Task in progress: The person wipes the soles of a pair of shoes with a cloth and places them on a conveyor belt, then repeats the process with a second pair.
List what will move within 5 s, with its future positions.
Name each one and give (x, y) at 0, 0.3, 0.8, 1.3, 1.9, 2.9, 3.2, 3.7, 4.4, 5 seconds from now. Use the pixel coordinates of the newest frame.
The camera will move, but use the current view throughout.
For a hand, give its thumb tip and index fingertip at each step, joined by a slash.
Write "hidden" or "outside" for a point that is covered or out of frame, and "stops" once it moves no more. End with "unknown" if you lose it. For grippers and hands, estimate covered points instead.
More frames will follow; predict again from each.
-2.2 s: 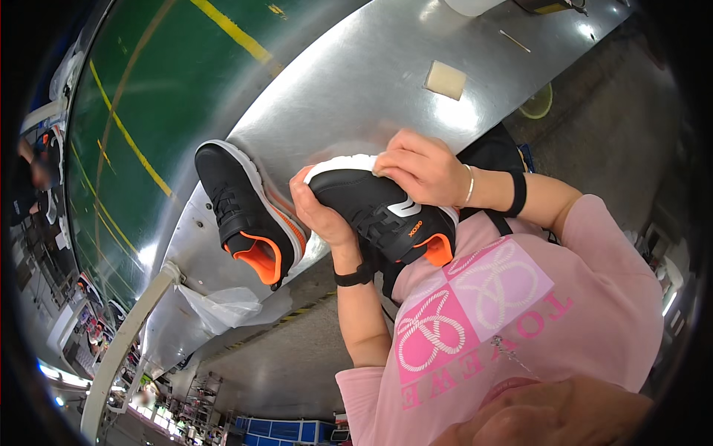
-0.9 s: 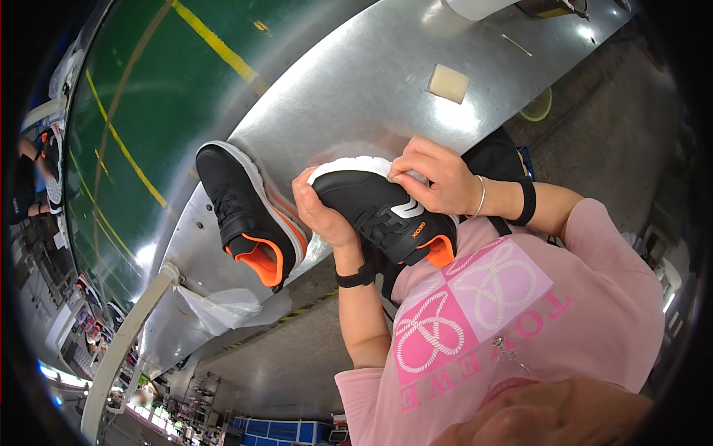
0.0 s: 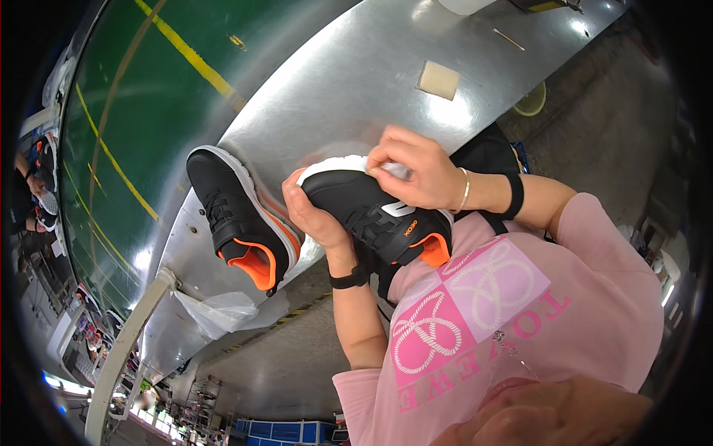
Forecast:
black and orange sneaker: (375, 210) (376, 207) (377, 207) (368, 212) (371, 211) (374, 208) (378, 212) (377, 204) (369, 207) (367, 195)
small white cloth: (394, 171) (412, 173) (396, 165) (386, 172) (399, 166) (376, 149) (299, 179) (412, 156) (435, 155) (476, 62)
left hand: (286, 189)/(307, 168) (288, 186)/(308, 165) (288, 185)/(308, 163) (283, 191)/(302, 170) (285, 190)/(309, 171) (286, 188)/(310, 168) (288, 189)/(305, 168) (285, 183)/(309, 159) (275, 185)/(299, 161) (308, 160)/(281, 139)
right hand: (382, 172)/(379, 170) (397, 172)/(394, 170) (381, 170)/(379, 165) (372, 176)/(370, 170) (384, 173)/(380, 169) (352, 160)/(348, 159) (308, 169)/(307, 165) (396, 166)/(391, 164) (413, 128)/(396, 132) (429, 152)/(412, 97)

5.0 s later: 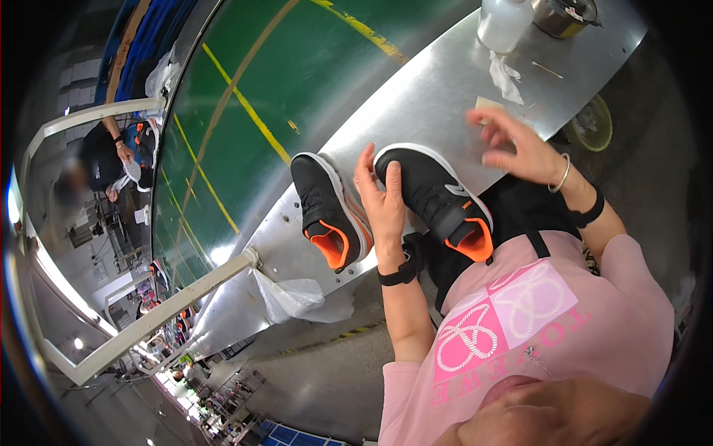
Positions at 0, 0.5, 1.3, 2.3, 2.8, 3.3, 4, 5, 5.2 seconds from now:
black and orange sneaker: (437, 201) (430, 196) (450, 163) (455, 165) (450, 158) (405, 139) (415, 151) stops
black and orange sneaker: (330, 211) (328, 211) (397, 192) (403, 197) (396, 203) (366, 178) (386, 182) (391, 180) (386, 184)
left hand: (391, 165)/(371, 148) (319, 247)/(295, 231) (382, 222)/(392, 200) (393, 234)/(398, 214) (384, 243)/(383, 216) (391, 214)/(348, 197) (350, 213)/(357, 202) (354, 214)/(357, 202) (360, 216)/(351, 200)
right hand: (487, 164)/(471, 117) (468, 220)/(443, 174) (459, 161)/(443, 157) (468, 161)/(454, 163) (479, 156)/(451, 140) (440, 177)/(417, 143) (444, 148)/(429, 134) (450, 137)/(435, 129) unknown

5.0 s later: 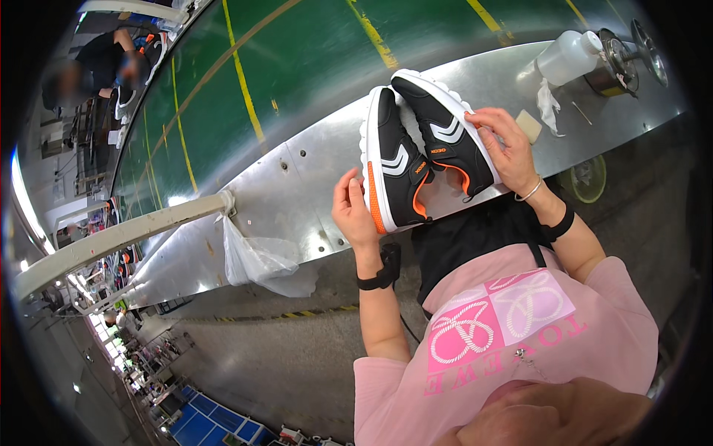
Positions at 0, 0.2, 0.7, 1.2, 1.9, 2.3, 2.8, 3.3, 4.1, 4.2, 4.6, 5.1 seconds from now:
black and orange sneaker: (448, 132) (448, 132) (450, 133) (450, 132) (453, 133) (455, 132) (459, 129) (467, 128) (481, 109) (482, 110) (461, 113) (469, 110)
black and orange sneaker: (393, 161) (394, 160) (396, 160) (397, 160) (395, 162) (396, 162) (393, 163) (389, 166) (379, 143) (380, 144) (370, 145) (371, 133)
left hand: (351, 181)/(357, 170) (362, 182)/(361, 160) (366, 190)/(377, 172) (360, 190)/(369, 186) (353, 183)/(361, 173) (358, 175)/(363, 169) (365, 178)/(362, 166) (362, 177)/(359, 161) (355, 156)/(377, 135) (355, 156)/(376, 135) (329, 171)/(313, 162) (434, 216)/(421, 181)

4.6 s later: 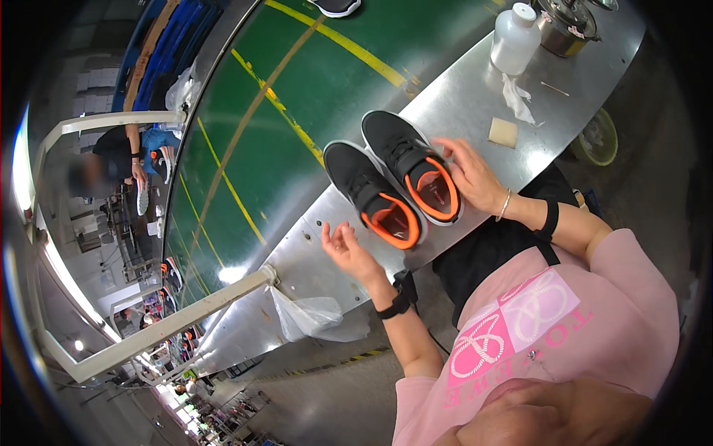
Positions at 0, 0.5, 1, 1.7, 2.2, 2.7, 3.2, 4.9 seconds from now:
black and orange sneaker: (411, 165) (403, 175) (337, 179) (255, 183) (247, 195) stops
black and orange sneaker: (371, 195) (360, 194) (310, 180) (233, 210) (227, 220) stops
left hand: (343, 229)/(328, 224) (438, 244)/(418, 217) (322, 216)/(314, 206) (293, 204)/(255, 199) unknown
right hand: (450, 161)/(438, 138) (452, 189)/(434, 172) (450, 193)/(435, 188) unknown

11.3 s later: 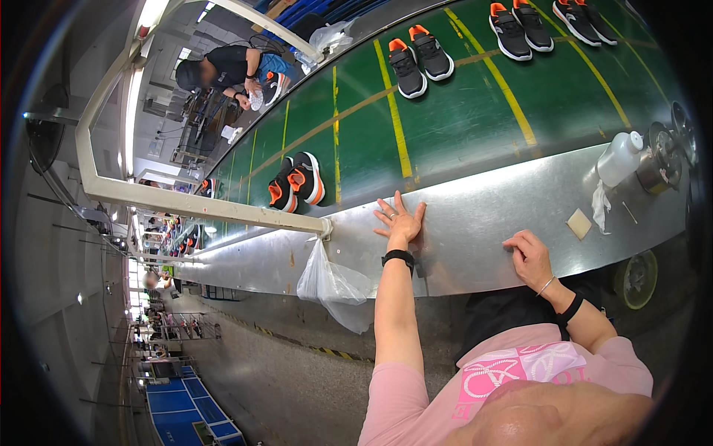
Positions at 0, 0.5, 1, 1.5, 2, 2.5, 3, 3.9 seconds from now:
black and orange sneaker: (407, 70) (407, 70) (407, 70) (407, 70) (407, 70) (407, 70) (407, 70) (419, 41)

